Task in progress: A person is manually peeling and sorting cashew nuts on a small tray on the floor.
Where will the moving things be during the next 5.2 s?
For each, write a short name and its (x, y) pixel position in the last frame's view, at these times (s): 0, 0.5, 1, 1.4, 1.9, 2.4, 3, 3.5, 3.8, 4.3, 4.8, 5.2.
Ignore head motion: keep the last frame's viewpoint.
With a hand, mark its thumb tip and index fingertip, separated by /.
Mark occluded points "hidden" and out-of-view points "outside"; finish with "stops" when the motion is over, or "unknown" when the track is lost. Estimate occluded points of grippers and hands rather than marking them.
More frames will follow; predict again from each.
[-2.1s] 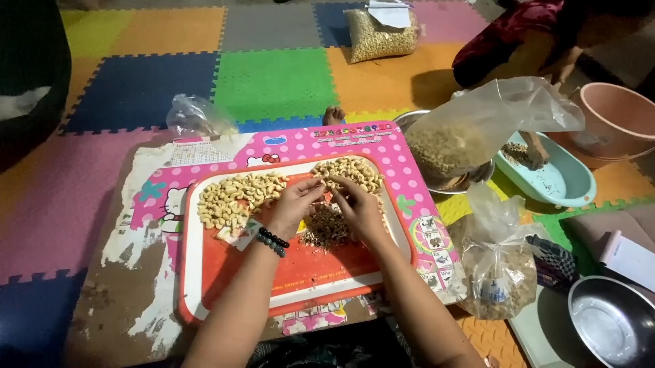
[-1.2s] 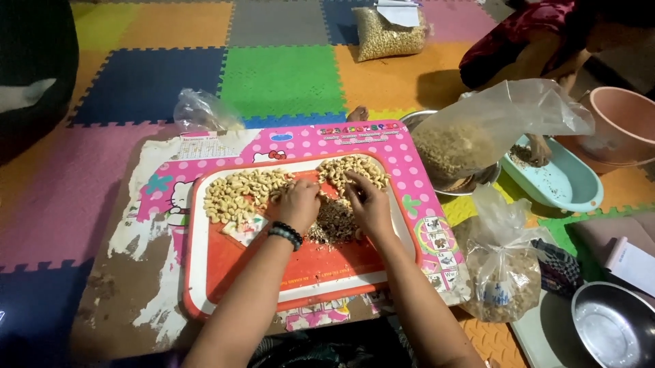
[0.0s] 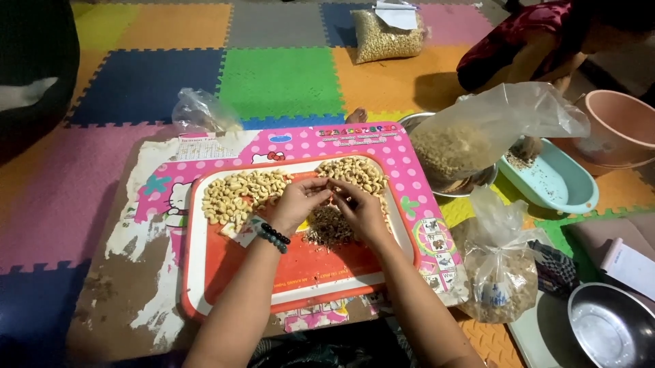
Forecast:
small peeling knife: (341, 194) (360, 202) (344, 189) (338, 189) (340, 192) (340, 191) (339, 189) (340, 191) (346, 191) (360, 190) stops
left hand: (331, 192)/(327, 179) (333, 190)/(330, 184) (332, 190)/(325, 176) (327, 193)/(326, 176) (330, 191)/(325, 179) (327, 186)/(325, 176) (330, 185)/(325, 177) (329, 185)/(324, 174) (328, 188)/(326, 178) (297, 177)/(301, 173) (328, 187)/(330, 171) (335, 195)/(338, 184)
right hand: (335, 196)/(329, 179) (339, 192)/(331, 183) (344, 187)/(341, 177) (337, 192)/(333, 179) (338, 193)/(333, 183) (337, 193)/(333, 184) (338, 193)/(332, 182) (338, 193)/(334, 182) (342, 191)/(338, 179) (353, 183)/(349, 171) (339, 189)/(350, 164) (341, 190)/(352, 166)

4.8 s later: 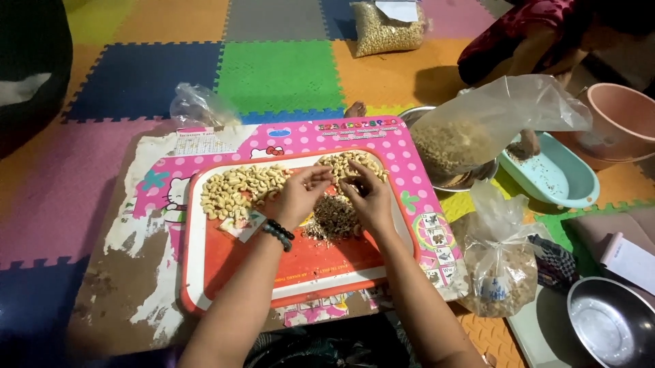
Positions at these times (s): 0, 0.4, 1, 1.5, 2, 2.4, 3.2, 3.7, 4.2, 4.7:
small peeling knife: (353, 183) (357, 185) (360, 186) (360, 185) (361, 187) (367, 185) (369, 200) (361, 187) (358, 187) (351, 190)
cashew nut: (333, 176) (340, 185) (344, 186) (343, 182) (343, 183) (353, 188) (349, 186) (340, 180) hidden hidden
left hand: (329, 183)/(330, 166) (335, 190)/(339, 179) (343, 189)/(345, 191) (346, 187)/(341, 176) (344, 188)/(342, 184) (351, 191)/(350, 187) (348, 189)/(347, 185) (346, 187)/(348, 182) (331, 193)/(334, 190) (332, 198)/(337, 194)
right hand: (340, 185)/(351, 159) (342, 185)/(353, 161) (347, 183)/(358, 155) (348, 179)/(364, 147) (348, 183)/(366, 152) (360, 178)/(366, 155) (348, 181)/(363, 156) (351, 183)/(365, 157) (350, 192)/(355, 164) (343, 196)/(344, 167)

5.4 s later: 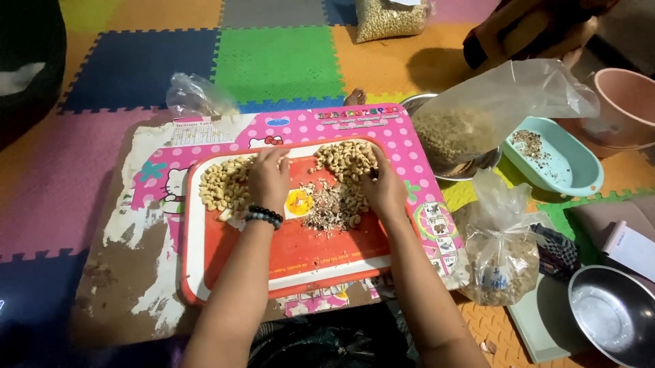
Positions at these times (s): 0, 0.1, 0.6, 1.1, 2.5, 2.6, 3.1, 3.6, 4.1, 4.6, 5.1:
small peeling knife: (374, 174) (375, 173) (378, 171) (376, 172) (344, 176) (344, 175) (344, 176) (346, 176) (344, 180) (347, 175) (343, 180)
cashew nut: hidden hidden hidden (319, 170) (330, 166) stops
left hand: (286, 161)/(289, 153) (286, 163)/(288, 154) (335, 188)/(331, 185) (321, 172)/(322, 169) (328, 172)/(328, 164) stops
right hand: (362, 175)/(374, 145) (365, 175)/(377, 144) (369, 173)/(378, 143) (362, 172)/(373, 145) (339, 176)/(334, 162) (341, 175)/(335, 162) (335, 178)/(332, 163) (341, 175)/(337, 162) (335, 179)/(332, 167) (340, 175)/(339, 158) (333, 180)/(331, 165)

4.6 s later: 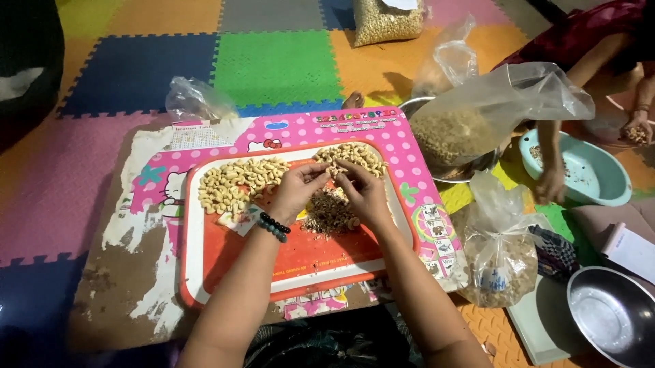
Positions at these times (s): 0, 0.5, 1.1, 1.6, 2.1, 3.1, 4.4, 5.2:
small peeling knife: (346, 176) (341, 181) (342, 178) (341, 178) (346, 179) (341, 178) (369, 178) (357, 176)
left hand: (329, 173)/(327, 163) (328, 174)/(326, 164) (331, 175)/(327, 164) (331, 177)/(327, 164) (331, 173)/(327, 164) (322, 165)/(325, 167) (323, 174)/(320, 164) (337, 186)/(336, 180)
right hand: (338, 176)/(337, 160) (332, 181)/(329, 166) (335, 177)/(333, 164) (335, 178)/(333, 165) (340, 176)/(336, 164) (334, 178)/(331, 164) (354, 174)/(360, 159) (346, 174)/(344, 167)

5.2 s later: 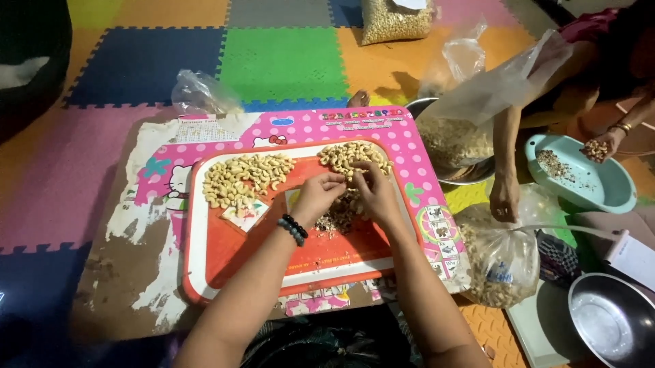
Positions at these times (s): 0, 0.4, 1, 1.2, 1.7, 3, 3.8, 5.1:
small peeling knife: (363, 176) (356, 179) (354, 180) (350, 181) (360, 182) (385, 172) (346, 173) (340, 178)
left hand: (343, 186)/(342, 180) (332, 176)/(333, 166) (337, 175)/(336, 169) (334, 172)/(336, 172) (335, 172)/(338, 177) (342, 182)/(344, 175) (325, 164)/(326, 161) (328, 176)/(325, 168)
right hand: (353, 174)/(351, 167) (348, 179)/(344, 169) (347, 181)/(344, 169) (345, 181)/(343, 167) (352, 180)/(348, 170) (376, 175)/(382, 145) (342, 176)/(336, 161) (335, 179)/(329, 165)

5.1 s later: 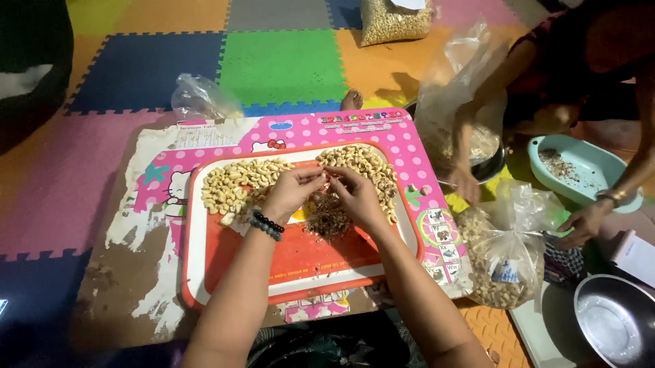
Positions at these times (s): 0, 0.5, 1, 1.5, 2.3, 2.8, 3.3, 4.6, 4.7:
left hand: (324, 178)/(322, 169) (328, 177)/(325, 168) (329, 177)/(325, 169) (329, 176)/(326, 169) (328, 175)/(328, 168) (319, 169)/(323, 163) (319, 164)/(323, 163) (330, 178)/(330, 171) (329, 176)/(332, 172)

